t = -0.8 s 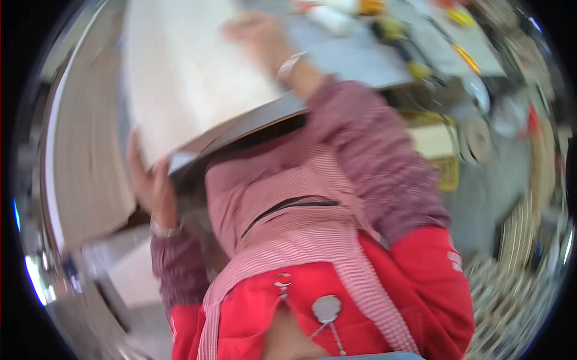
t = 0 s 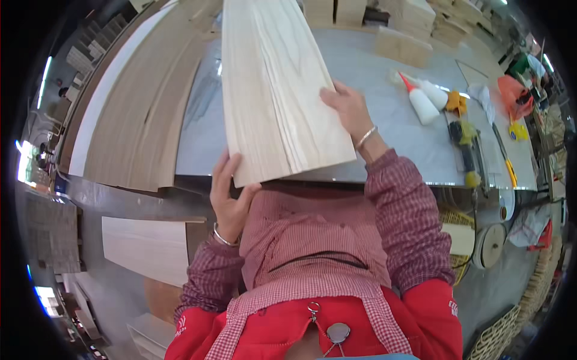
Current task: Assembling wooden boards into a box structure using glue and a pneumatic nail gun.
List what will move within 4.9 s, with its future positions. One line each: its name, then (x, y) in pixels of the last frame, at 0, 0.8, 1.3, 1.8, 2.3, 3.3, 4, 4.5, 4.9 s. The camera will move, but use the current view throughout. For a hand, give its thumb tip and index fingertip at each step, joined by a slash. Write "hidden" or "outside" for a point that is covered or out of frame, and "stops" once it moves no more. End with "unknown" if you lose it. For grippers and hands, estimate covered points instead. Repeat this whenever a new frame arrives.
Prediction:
thin pale wooden panel: (273, 81) (293, 96) (292, 92) (295, 92) (297, 106) (297, 110) (296, 114) (300, 109) (303, 109)
left hand: (262, 183)/(238, 155) (271, 167)/(252, 141) (268, 163)/(252, 139) (265, 160)/(253, 137) (254, 161)/(242, 142) (250, 160)/(241, 145) (254, 159)/(244, 145) (300, 141)/(305, 119) (308, 147)/(310, 126)
right hand: (322, 94)/(319, 84) (328, 80)/(319, 77) (327, 87)/(324, 82) (327, 84)/(322, 82) (361, 147)/(361, 139) (359, 143)/(360, 130) (353, 138)/(348, 128) (354, 140)/(349, 129) (357, 142)/(350, 131)

